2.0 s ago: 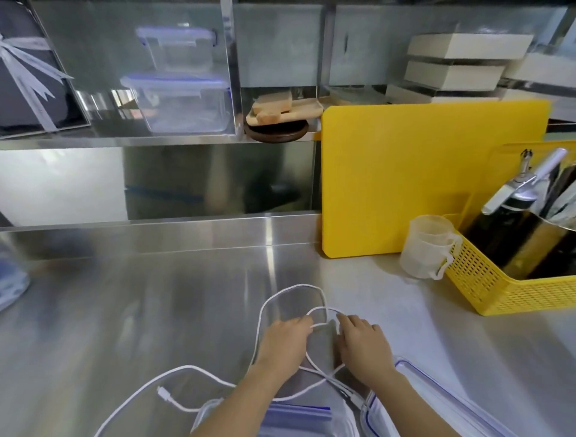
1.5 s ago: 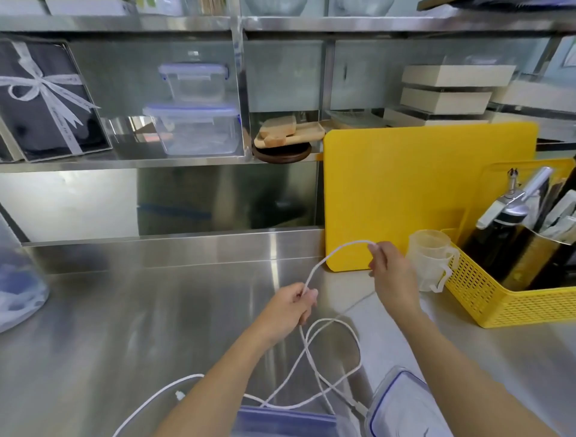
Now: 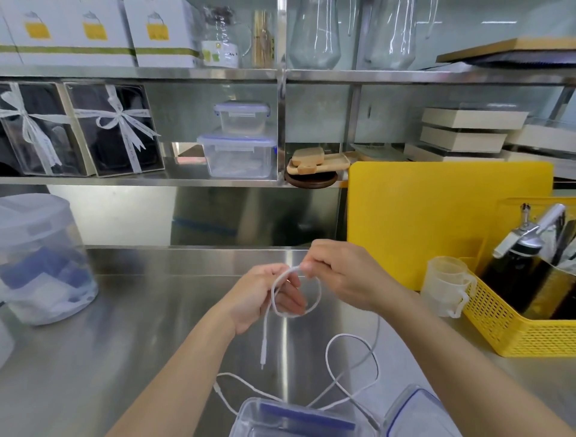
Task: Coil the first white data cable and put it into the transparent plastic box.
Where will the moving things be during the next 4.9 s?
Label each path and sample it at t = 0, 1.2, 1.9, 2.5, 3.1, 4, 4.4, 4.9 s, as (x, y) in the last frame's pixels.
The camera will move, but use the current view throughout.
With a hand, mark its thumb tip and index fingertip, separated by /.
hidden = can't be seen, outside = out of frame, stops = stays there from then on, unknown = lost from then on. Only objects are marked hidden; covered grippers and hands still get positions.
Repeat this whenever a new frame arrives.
white data cable: (315, 297) (256, 279) (291, 263) (237, 279) (283, 306) (259, 287) (270, 291) (263, 290)
left hand: (288, 269)/(300, 288) (178, 169)/(197, 182) (279, 247)/(289, 279) (241, 233)/(247, 251) (279, 272)/(269, 305) (237, 244)/(253, 271) (253, 251)/(265, 276) (245, 246)/(259, 269)
right hand: (299, 260)/(304, 275) (303, 283)/(302, 287) (316, 237)/(329, 237) (287, 323)/(262, 319) (284, 281)/(270, 274) (298, 310)/(311, 335) (348, 247)/(335, 282) (313, 317)/(310, 331)

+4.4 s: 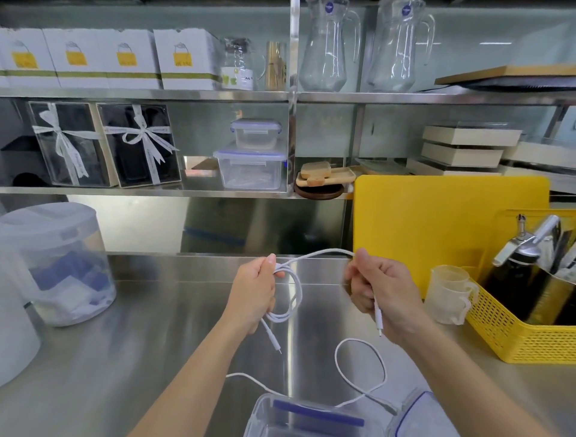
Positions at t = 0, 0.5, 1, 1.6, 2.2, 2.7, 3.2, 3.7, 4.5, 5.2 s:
white data cable: (288, 288) (282, 287) (291, 301) (306, 303) (299, 297) (304, 300) (308, 303) (309, 318) (294, 334) (297, 352)
left hand: (270, 254)/(281, 277) (264, 249)/(276, 269) (271, 264)/(283, 286) (295, 272)/(308, 291) (274, 258)/(287, 276) (279, 258)/(292, 278) (288, 268)/(303, 286) (297, 312)/(301, 314) (279, 319)/(289, 302) (309, 329)/(316, 343)
right hand: (358, 247)/(348, 278) (328, 308)/(325, 321) (311, 282)/(311, 295) (299, 299)/(301, 301) (305, 311)/(305, 282) (315, 307)/(314, 315) (319, 294)/(314, 310) (321, 306)/(319, 320) (301, 325)/(299, 322) (313, 348)/(314, 351)

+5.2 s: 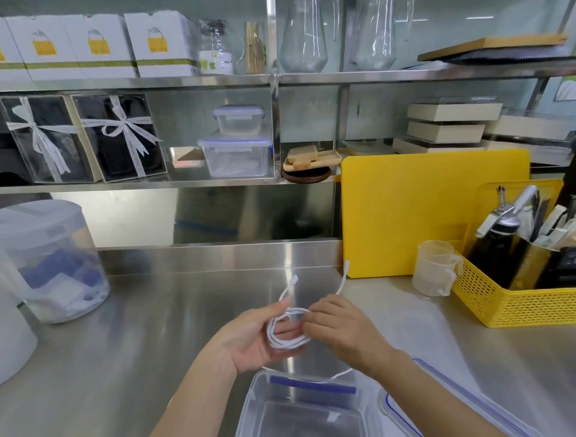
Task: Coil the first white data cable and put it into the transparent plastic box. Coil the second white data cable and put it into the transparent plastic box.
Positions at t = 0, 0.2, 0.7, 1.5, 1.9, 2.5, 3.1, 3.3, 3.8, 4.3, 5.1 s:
white data cable: (288, 328) (294, 330) (307, 321) (311, 351) (311, 354) (306, 370) (305, 405) (300, 408) (293, 436) outside (301, 405)
left hand: (297, 306)/(306, 319) (284, 311)/(289, 318) (296, 317)/(302, 323) (305, 318)/(312, 331) (303, 333)/(314, 340) (295, 341)/(303, 350) (309, 368)/(299, 345) (301, 380)/(305, 370) (279, 397)/(287, 389) (287, 406)/(290, 395) (355, 367)/(353, 341)
right hand: (303, 324)/(304, 326) (314, 331)/(309, 331) (320, 358)/(324, 337) (316, 326)/(310, 325) (302, 329)/(311, 325) (299, 349)/(312, 358) (308, 374)/(323, 376) (301, 379)/(320, 376) (302, 399)/(310, 405) (308, 401)/(304, 392) (363, 387)/(360, 353)

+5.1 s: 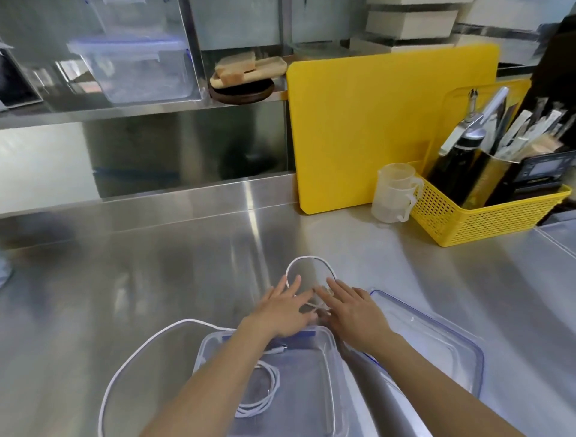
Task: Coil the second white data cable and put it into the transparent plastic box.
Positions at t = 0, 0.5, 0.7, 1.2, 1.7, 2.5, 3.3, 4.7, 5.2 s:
white data cable: (225, 329) (306, 322) (323, 318) (328, 312) (329, 294) (330, 279) (341, 294) (192, 188) (218, 10)
left hand: (316, 311)/(313, 283) (306, 291)/(303, 294) (306, 252)/(308, 259) (236, 189)/(246, 188) (160, 186)/(119, 181) (83, 104)/(110, 108) (230, 200)/(254, 214) outside (100, 73)/(117, 101)
right hand: (325, 328)/(320, 295) (328, 287)/(325, 288) (320, 243)/(330, 218) (287, 236)/(290, 228) (309, 177)/(310, 182) (299, 177)/(303, 160) (224, 187)/(221, 200) (202, 89)/(199, 69) (261, 14)/(256, 17)

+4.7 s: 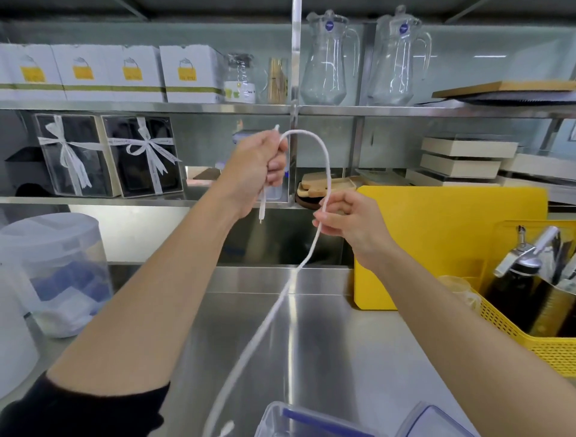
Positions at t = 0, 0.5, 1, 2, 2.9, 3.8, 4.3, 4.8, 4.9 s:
white data cable: (297, 270) (337, 176) (304, 215) (321, 259) (272, 226) (319, 282) (322, 286) (318, 288) (316, 294)
left hand: (275, 134)/(287, 153) (272, 202)/(281, 219) (235, 182)/(245, 190) (312, 228)/(318, 254) (246, 201)/(255, 215) (314, 255)/(307, 279) (309, 245)/(309, 273) (310, 253)/(306, 279) (307, 253)/(305, 280)
right hand: (318, 213)/(320, 203) (358, 177)/(356, 178) (329, 243)/(327, 235) (313, 238)/(329, 230) (355, 257)/(355, 260) (315, 254)/(307, 253) (321, 249)/(309, 266) (310, 261)/(303, 246) (309, 265)/(304, 270)

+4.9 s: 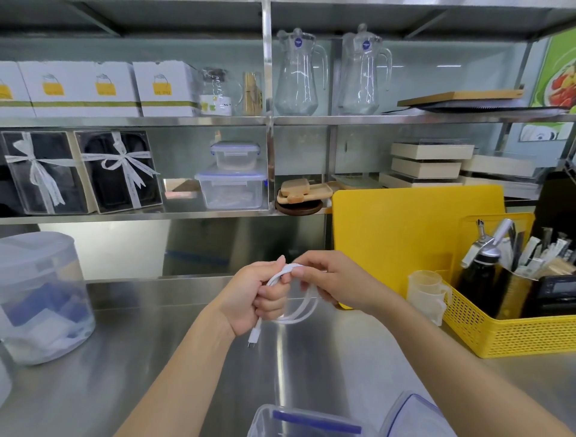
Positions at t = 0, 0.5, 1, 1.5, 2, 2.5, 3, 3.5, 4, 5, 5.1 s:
white data cable: (297, 293) (281, 278) (299, 286) (306, 290) (280, 291) (310, 311) (308, 318) (294, 315) (293, 317) (307, 355) (309, 356)
left hand: (286, 255)/(286, 281) (268, 248)/(271, 266) (279, 256)/(277, 278) (287, 257)/(287, 278) (263, 259)/(254, 275) (302, 285)/(305, 296) (304, 306)/(309, 309) (280, 291)/(277, 291) (271, 305)/(291, 306) (299, 321)/(302, 329) (303, 324)/(305, 332)
right hand: (289, 266)/(284, 271) (331, 289)/(338, 292) (318, 246)/(318, 245) (303, 297)/(298, 273) (331, 289)/(334, 309) (313, 281)/(302, 285) (305, 282)/(300, 294) (286, 302)/(277, 299) (314, 322)/(297, 331) (308, 348)/(301, 338) (310, 352)/(306, 342)

